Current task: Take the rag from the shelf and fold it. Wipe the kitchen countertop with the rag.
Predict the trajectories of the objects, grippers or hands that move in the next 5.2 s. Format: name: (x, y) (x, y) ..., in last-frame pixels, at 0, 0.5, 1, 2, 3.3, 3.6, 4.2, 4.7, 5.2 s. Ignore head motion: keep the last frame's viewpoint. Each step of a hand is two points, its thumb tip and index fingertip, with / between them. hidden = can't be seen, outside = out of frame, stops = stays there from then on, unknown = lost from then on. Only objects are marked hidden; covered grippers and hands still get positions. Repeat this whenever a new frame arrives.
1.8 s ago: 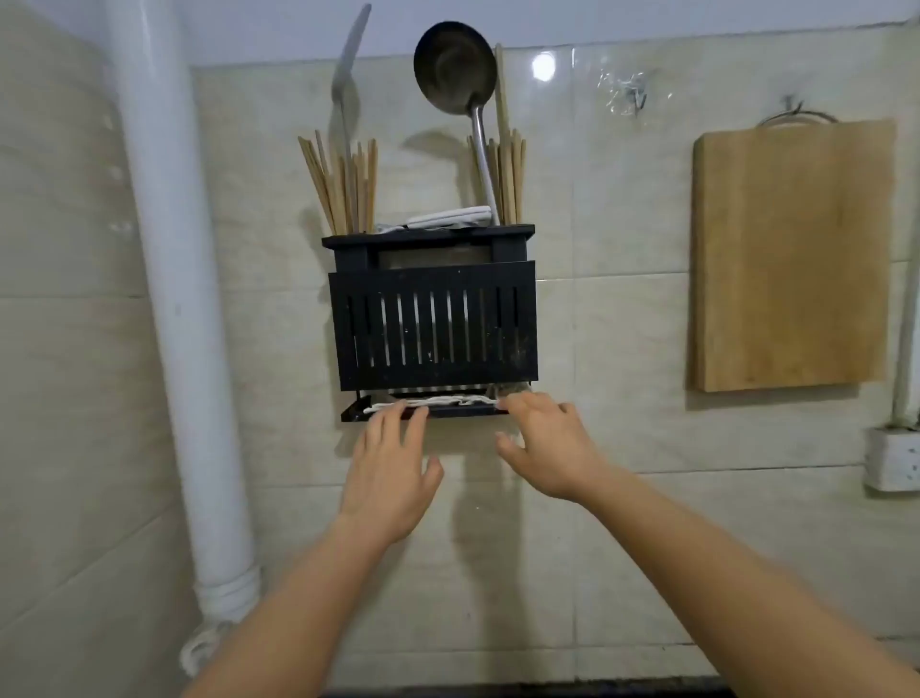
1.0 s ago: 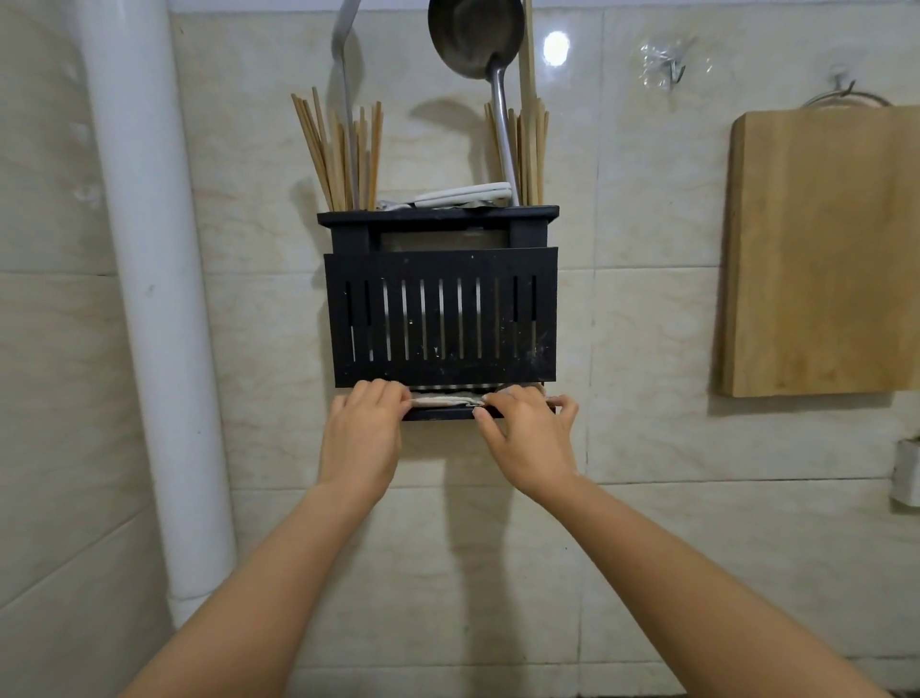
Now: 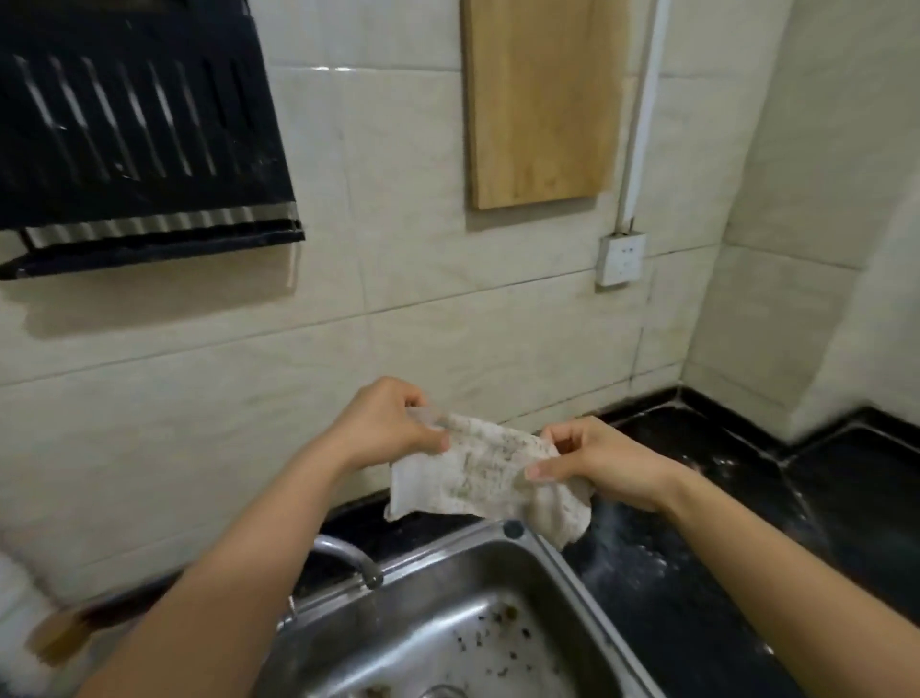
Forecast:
white cloth rag: (489, 475) outside hidden hidden hidden hidden hidden hidden hidden
left hand: (453, 444)/(428, 438) outside unknown
right hand: (526, 482)/(543, 475) outside unknown

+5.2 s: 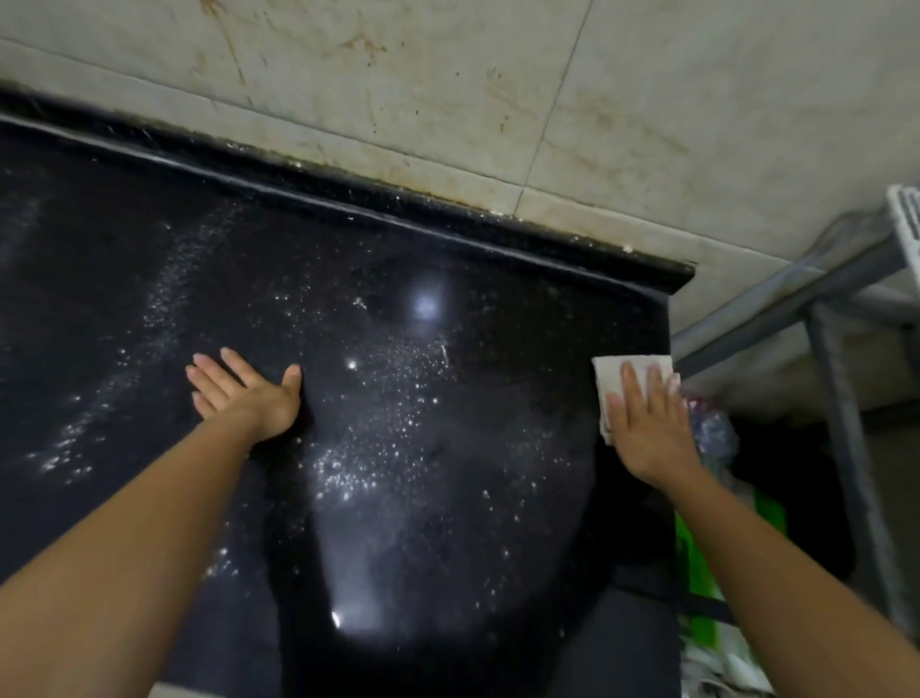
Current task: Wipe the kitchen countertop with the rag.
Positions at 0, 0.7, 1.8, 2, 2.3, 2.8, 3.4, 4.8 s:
white cloth rag: (634, 394) outside (626, 489) (560, 574) (531, 614) (537, 496) (586, 406) (462, 457)
left hand: (293, 365)/(223, 355) (329, 680)/(249, 604) (335, 662)/(255, 598) (339, 667)/(259, 597) (338, 670)/(259, 598) (340, 660)/(259, 600) stops
right hand: (613, 395)/(630, 364) outside/(598, 687) (596, 491)/(617, 453) (538, 591)/(551, 528) (528, 636)/(519, 557) (520, 518)/(527, 459) (564, 413)/(577, 377) (466, 479)/(447, 425)

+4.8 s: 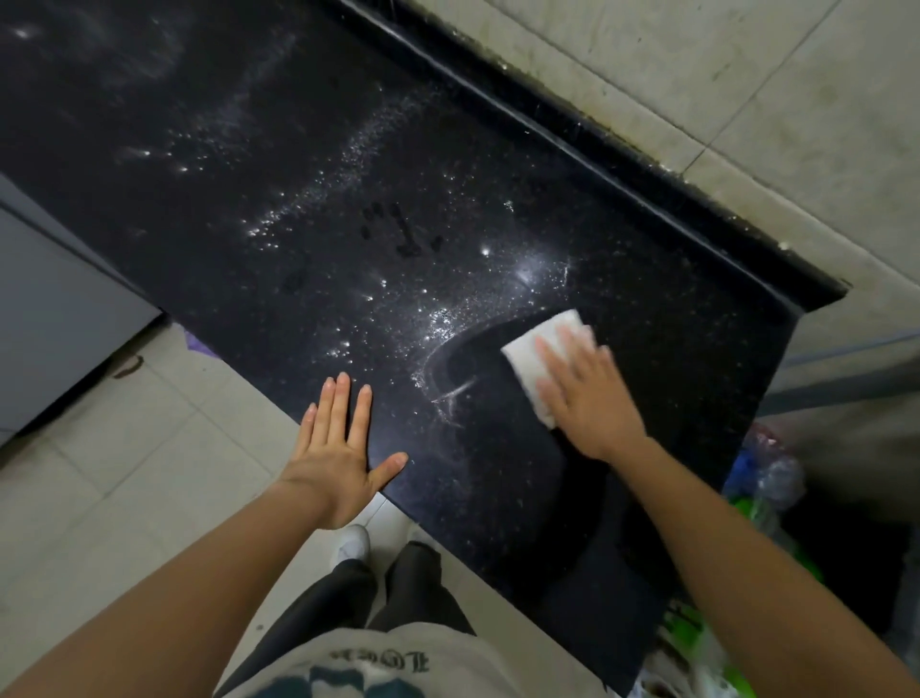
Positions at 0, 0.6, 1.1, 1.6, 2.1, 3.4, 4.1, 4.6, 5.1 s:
white cloth rag: (551, 363) (464, 343) (635, 355) (486, 356) (467, 465) (408, 405) (331, 362) (447, 309) (511, 337)
left hand: (408, 449)/(364, 383) (405, 448)/(363, 382) (400, 448)/(361, 381) (274, 340)/(240, 288) (266, 339)/(234, 287) (264, 335)/(233, 285) stops
right hand: (548, 379)/(547, 334) (448, 357)/(451, 318) (610, 356)/(640, 336) (474, 363)/(494, 327) (442, 457)/(487, 441) (375, 390)/(430, 377) (306, 386)/(319, 339) (419, 306)/(457, 283) (486, 338)/(519, 311)

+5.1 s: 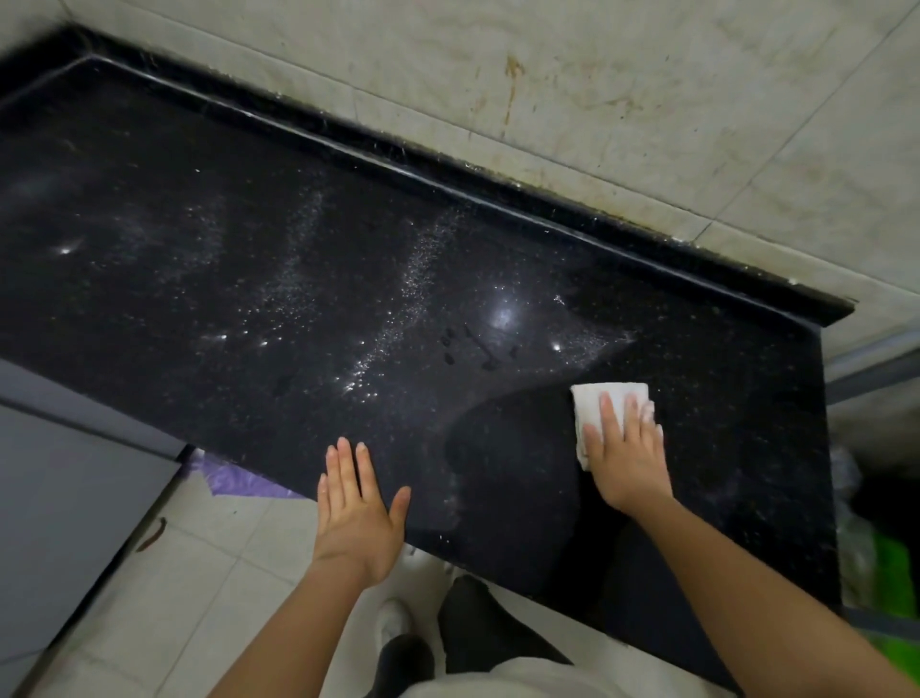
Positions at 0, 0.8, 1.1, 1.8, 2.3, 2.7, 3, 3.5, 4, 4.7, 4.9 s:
white cloth rag: (612, 420) (642, 490) (478, 457) (678, 336) (552, 396) (634, 295) (557, 337) (551, 327) (545, 304) (533, 321) (531, 311)
left hand: (402, 480)/(353, 442) (389, 489)/(350, 442) (392, 485)/(352, 437) (453, 431)/(415, 402) (453, 429)/(412, 400) (455, 429)/(416, 386) (453, 429)/(415, 391) (452, 431)/(417, 390) (446, 432)/(412, 398) (427, 426)/(416, 410) (382, 368)/(379, 351)
right hand: (592, 428)/(608, 394) (630, 493)/(651, 457) (454, 477)/(468, 430) (654, 341)/(668, 323) (552, 419)/(535, 390) (619, 303)/(626, 282) (545, 352)/(547, 322) (557, 343)/(542, 313) (533, 317)/(534, 289) (525, 329)/(533, 304) (508, 312)/(529, 294)

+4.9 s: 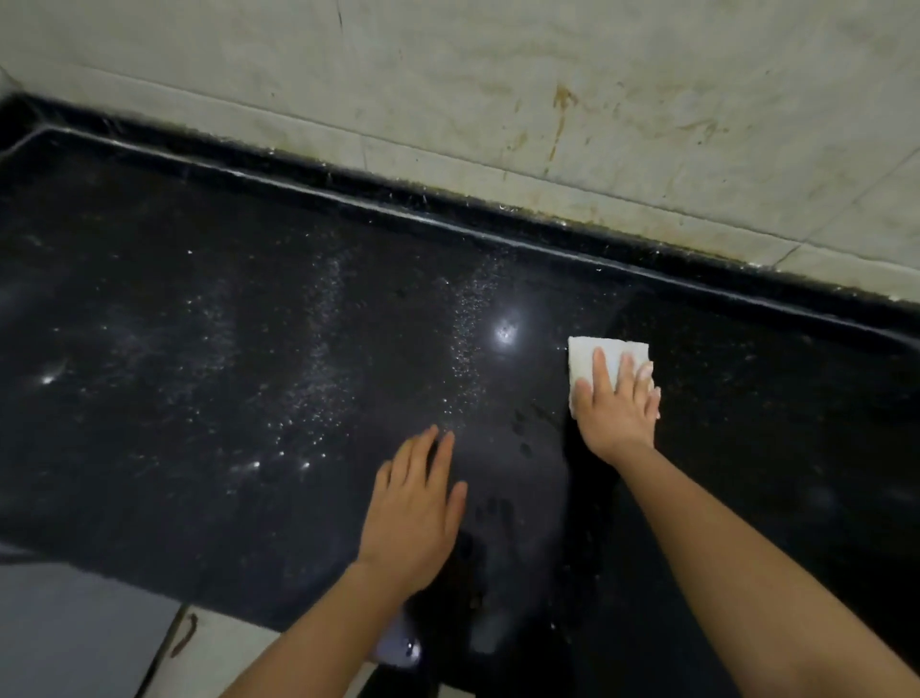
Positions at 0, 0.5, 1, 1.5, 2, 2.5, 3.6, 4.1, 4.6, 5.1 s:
white cloth rag: (608, 374) (568, 498) (649, 321) (576, 398) (609, 290) (633, 306) (646, 322) (527, 383) (572, 317) (521, 418)
left hand: (458, 484)/(443, 452) (424, 335)/(398, 297) stops
right hand: (583, 381)/(599, 352) (554, 517)/(568, 474) (619, 320)/(641, 298) (572, 418)/(570, 381) (581, 290)/(607, 273) (620, 309)/(630, 290) (615, 324)/(640, 311) (526, 372)/(538, 343) (548, 305)/(580, 280) (509, 435)/(490, 399)

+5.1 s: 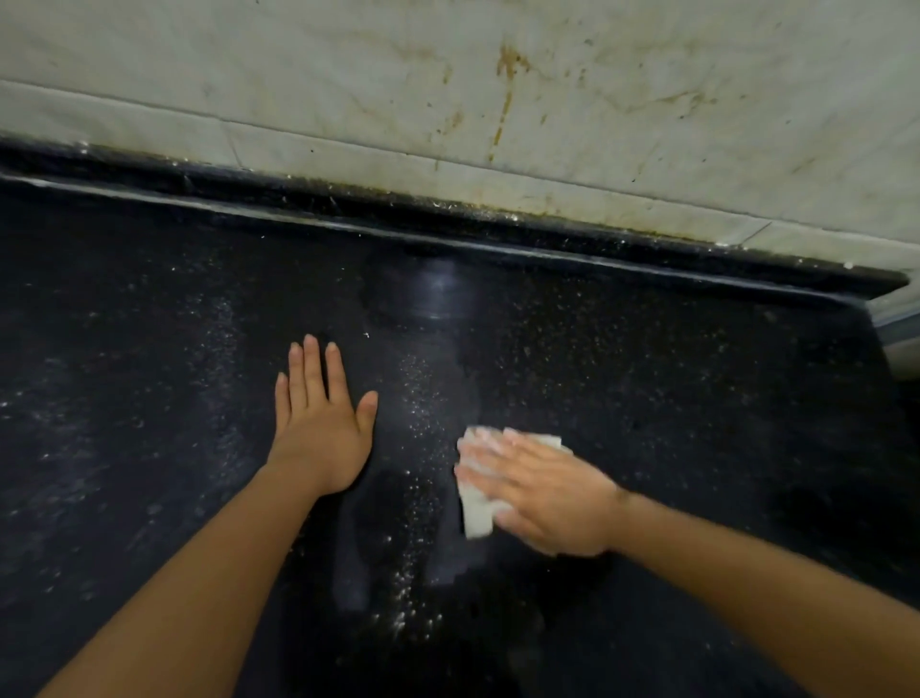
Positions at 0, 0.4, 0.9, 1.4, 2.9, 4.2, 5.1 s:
white cloth rag: (503, 478) (460, 316) (461, 450) (411, 355) (722, 658) outside outside
left hand: (371, 387)/(328, 341) (370, 388)/(326, 342) (369, 388)/(324, 340) (369, 376)/(328, 340) outside outside outside
right hand: (494, 504)/(462, 457) (433, 316)/(441, 274) (445, 472)/(412, 427) (389, 363)/(383, 313) (708, 664)/(725, 607) outside/(363, 672) outside

